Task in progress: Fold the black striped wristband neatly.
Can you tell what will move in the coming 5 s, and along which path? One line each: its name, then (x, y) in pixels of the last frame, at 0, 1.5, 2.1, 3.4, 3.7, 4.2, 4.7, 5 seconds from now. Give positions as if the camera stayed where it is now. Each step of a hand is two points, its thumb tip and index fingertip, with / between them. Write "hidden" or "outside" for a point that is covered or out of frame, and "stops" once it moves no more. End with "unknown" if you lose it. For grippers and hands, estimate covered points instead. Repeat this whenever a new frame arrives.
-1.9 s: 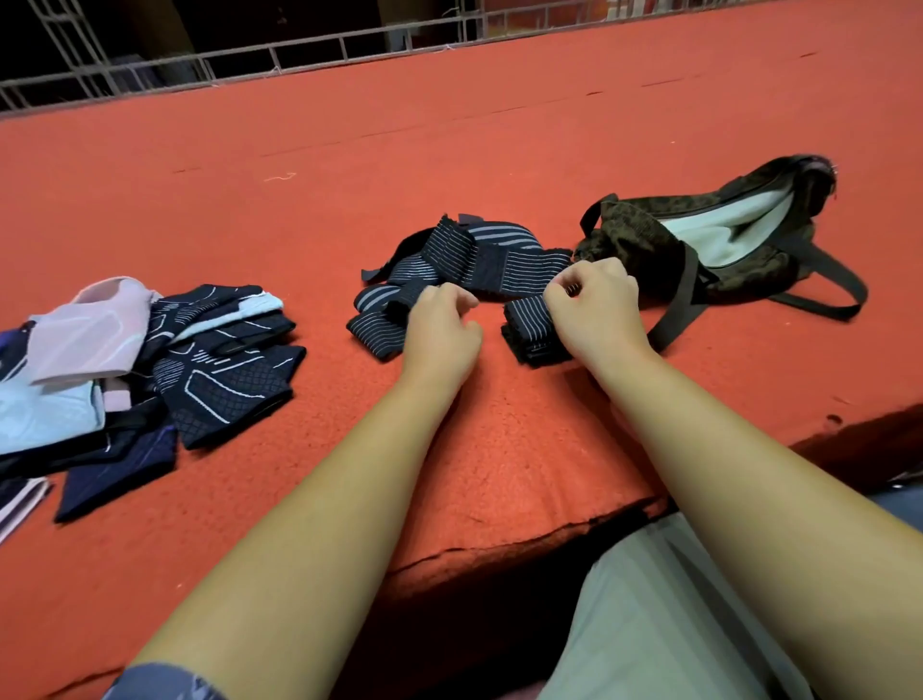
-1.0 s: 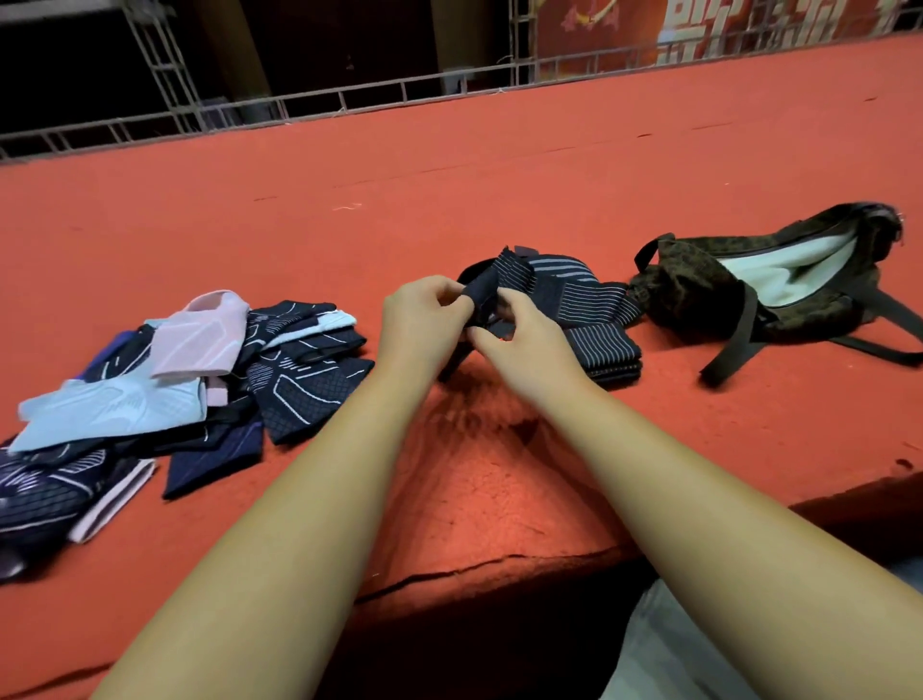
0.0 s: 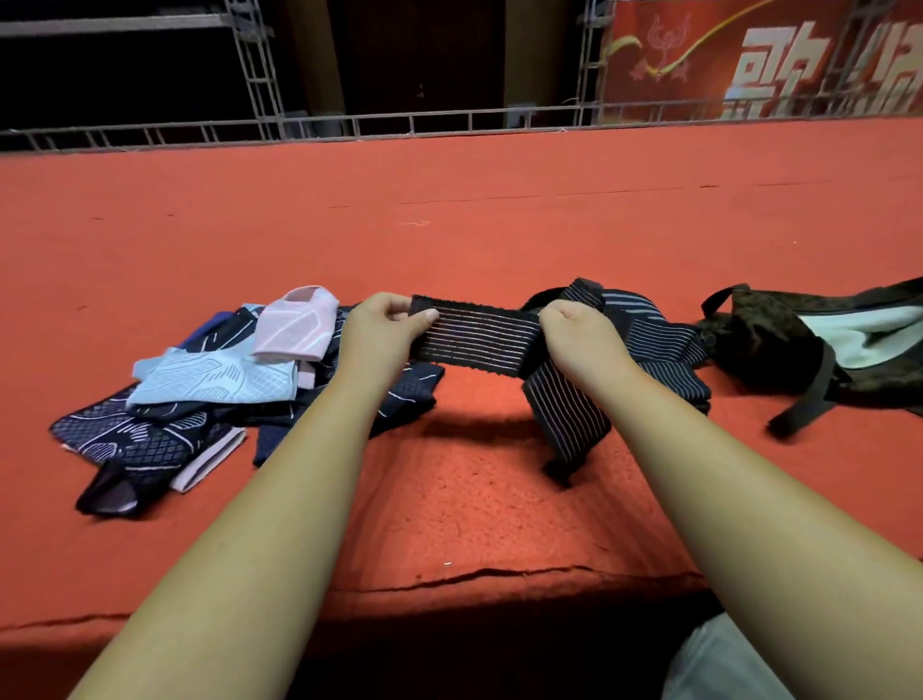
black wristband with thin white stripes: (519, 354) (503, 384) (504, 390) (503, 379) (502, 376) (492, 376) (501, 378) (499, 394)
left hand: (433, 315)/(423, 314) (492, 344)/(494, 330) (476, 355)/(480, 356) (473, 359)/(475, 347) (463, 347)/(478, 343) (472, 351)/(474, 341) (475, 356)/(477, 344) (468, 365)/(478, 346)
right hand: (555, 318)/(549, 341) (510, 335)/(495, 335) (516, 357)/(505, 351) (520, 353)/(505, 338) (530, 347)/(510, 340) (503, 353)/(498, 360) (514, 342)/(500, 336) (513, 345)/(497, 349)

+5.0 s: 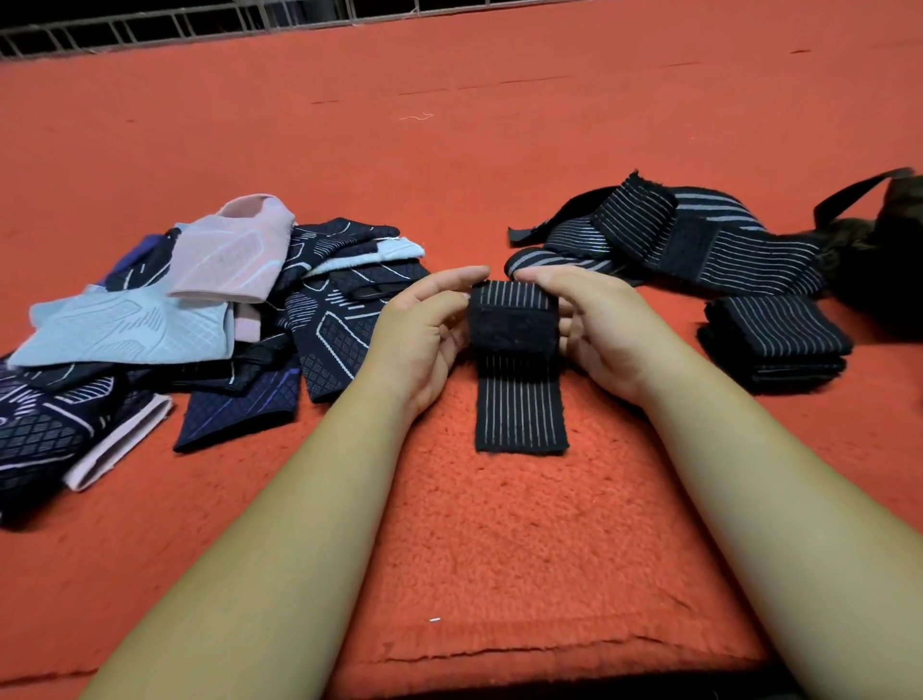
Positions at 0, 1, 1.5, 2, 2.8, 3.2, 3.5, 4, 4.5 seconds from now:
black wristband with thin white stripes: (516, 346) (517, 324) (521, 299) (524, 315) (538, 316) (716, 282) (786, 309) stops
black wristband with thin white stripes: (689, 248) (689, 248) (689, 248) (689, 248) (689, 248) (689, 248) (689, 248) (721, 237) (737, 157)
left hand: (472, 304)/(486, 276) (475, 290)/(483, 273) (488, 308)/(489, 280) (483, 298)/(488, 275) (509, 316)/(508, 302) (671, 282)/(661, 256) (744, 315)/(738, 297) (626, 275)/(663, 257) (607, 209)/(628, 154)
right hand: (538, 275)/(515, 280) (525, 288)/(505, 303) (553, 264)/(528, 266) (531, 292)/(528, 269) (557, 305)/(561, 292) (747, 267)/(752, 249) (803, 296)/(806, 268) (807, 249)/(797, 218) (794, 152)/(786, 158)

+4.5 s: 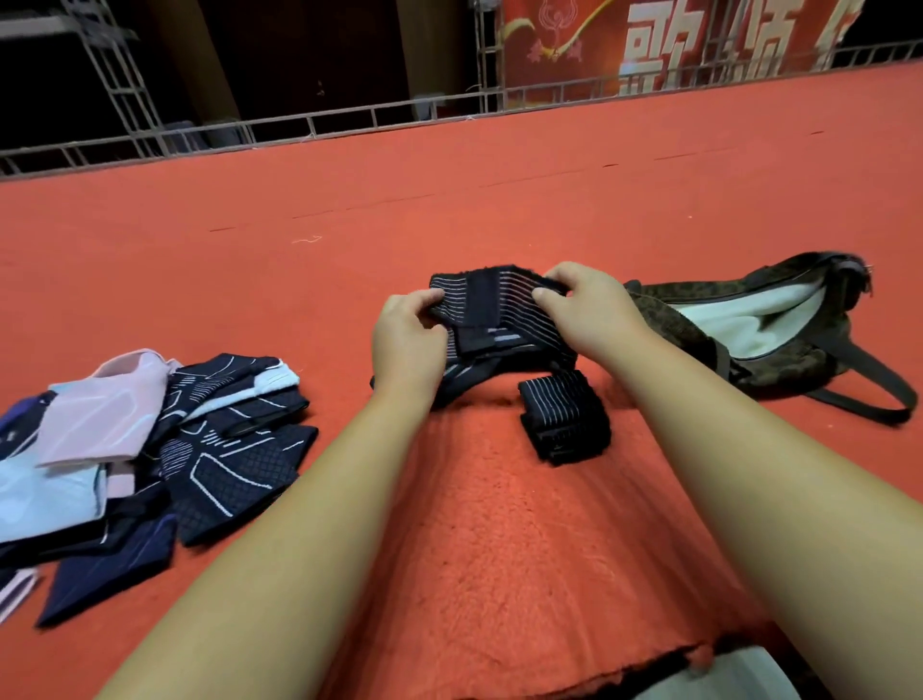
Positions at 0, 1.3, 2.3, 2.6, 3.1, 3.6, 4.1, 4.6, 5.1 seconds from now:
black wristband with thin white stripes: (492, 303) (322, 439) (291, 440) (280, 460) (307, 475) (349, 502) (355, 501) (349, 495) (355, 473)
left hand: (430, 335)/(439, 294) (297, 421)/(307, 410) (237, 282)/(252, 290) (221, 258)/(233, 268) (262, 322)/(273, 326) (324, 398)/(328, 382) (343, 425)/(339, 408) (324, 416)/(299, 391) (315, 414)/(314, 388)
right hand: (540, 288)/(537, 292) (352, 393)/(343, 390) (394, 535)/(351, 511) (371, 568)/(351, 549) (331, 382)/(330, 374) (369, 384)/(356, 366) (379, 383)/(368, 373) (358, 403)/(355, 408) (378, 395)/(353, 388)

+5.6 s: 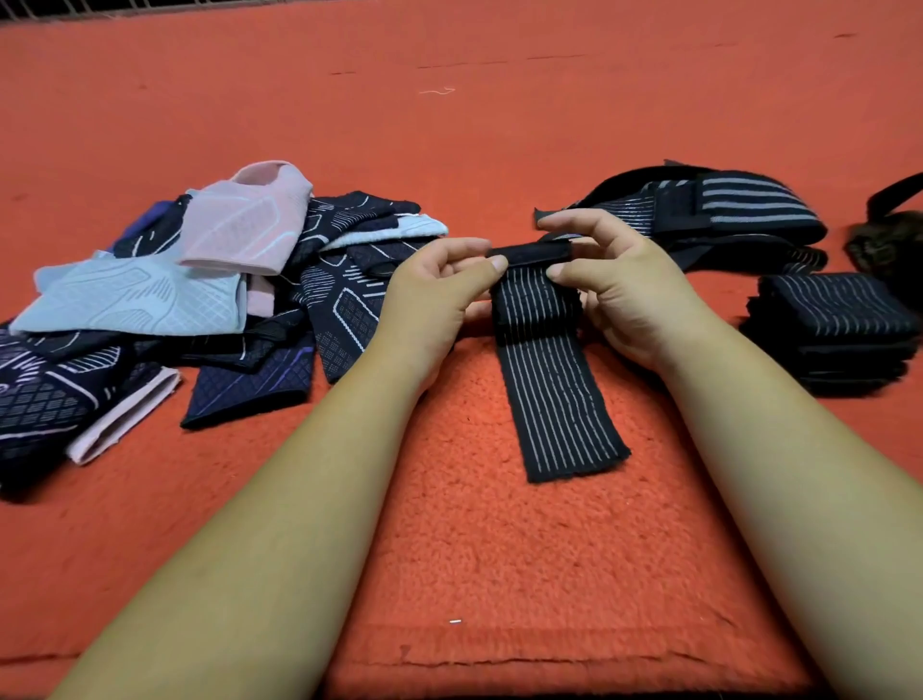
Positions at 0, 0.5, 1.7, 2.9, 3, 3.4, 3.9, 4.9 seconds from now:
black wristband with thin white stripes: (545, 346) (541, 348) (517, 303) (517, 285) (523, 279) (524, 270) (551, 293) (829, 320)
left hand: (498, 267)/(488, 251) (503, 270)/(502, 261) (480, 257)/(504, 250) (489, 260)/(492, 255) (503, 266)/(501, 257) (484, 291)/(508, 263) (514, 288)/(503, 264) (800, 294)/(775, 287)
right hand: (551, 277)/(543, 233) (541, 256)/(539, 253) (539, 280)/(519, 278) (532, 276)/(526, 284) (535, 273)/(533, 274) (564, 243)/(537, 254) (566, 282)/(562, 223) (848, 292)/(841, 281)

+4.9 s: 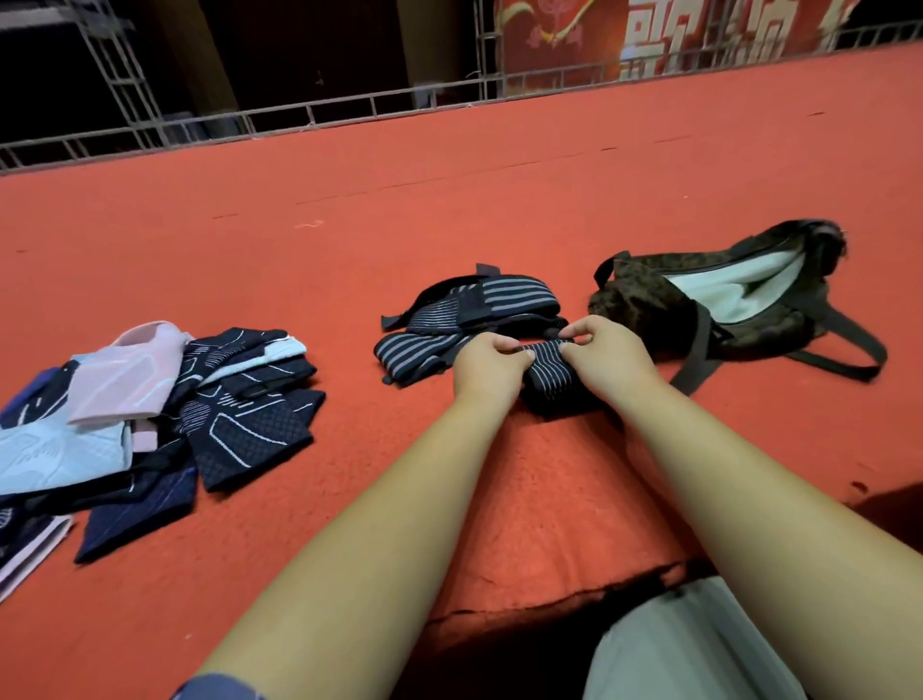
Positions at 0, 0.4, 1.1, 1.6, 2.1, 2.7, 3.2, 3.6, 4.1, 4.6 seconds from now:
black wrap with wide gray stripes: (515, 296) (515, 296) (501, 297) (448, 248) (426, 205) (425, 216) (406, 238) (412, 256) (436, 257) (405, 289)
black wrap with wide gray stripes: (418, 355) (418, 355) (418, 355) (418, 355) (418, 355) (353, 280) (335, 314) (338, 327) (315, 365) (315, 365)
black wristband with thin white stripes: (450, 312) (450, 312) (450, 312) (437, 275) (433, 333) stops
left hand: (535, 353)/(522, 351) (479, 324)/(486, 331) (406, 318)/(411, 321) (392, 229)/(393, 231) (385, 163)/(376, 184) (321, 85)/(339, 120) (338, 249)/(342, 237) (312, 258)/(305, 269) (341, 158)/(382, 216) (279, 113)/(278, 103)
right hand: (563, 346)/(560, 339) (556, 312)/(553, 313) (500, 283)/(489, 273) (468, 270)/(469, 269) (443, 251)/(428, 236) (381, 132)/(355, 108) (411, 157)/(376, 123) (450, 153)/(416, 100) (398, 141)/(397, 143) (335, 197)/(344, 222)

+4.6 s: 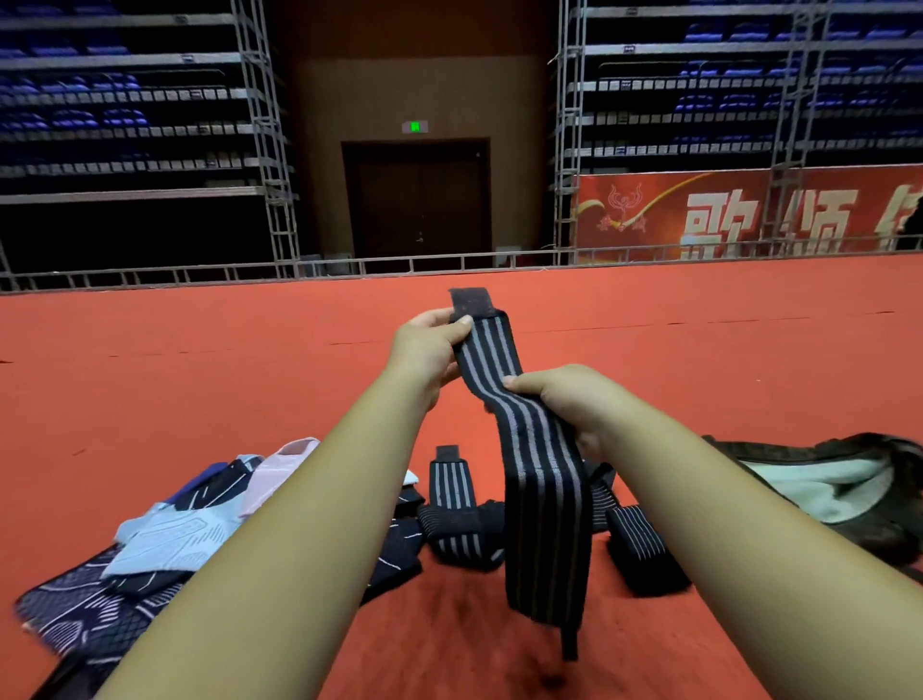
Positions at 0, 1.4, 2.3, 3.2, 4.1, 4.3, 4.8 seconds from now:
black wrap with wide gray stripes: (537, 455) (490, 516) (486, 518) (495, 505) (482, 513) (480, 501) (483, 494)
left hand: (467, 324)/(464, 315) (429, 383)/(432, 374) (430, 398)/(436, 373) (457, 418)/(444, 392) (463, 412)/(460, 404) (465, 415)/(459, 406) (467, 441)/(467, 436)
right hand: (503, 386)/(500, 401) (466, 418)/(445, 422) (461, 405)/(449, 429) (496, 422)/(481, 397) (492, 405)/(474, 431) (476, 455)/(471, 448) (486, 433)/(480, 430)

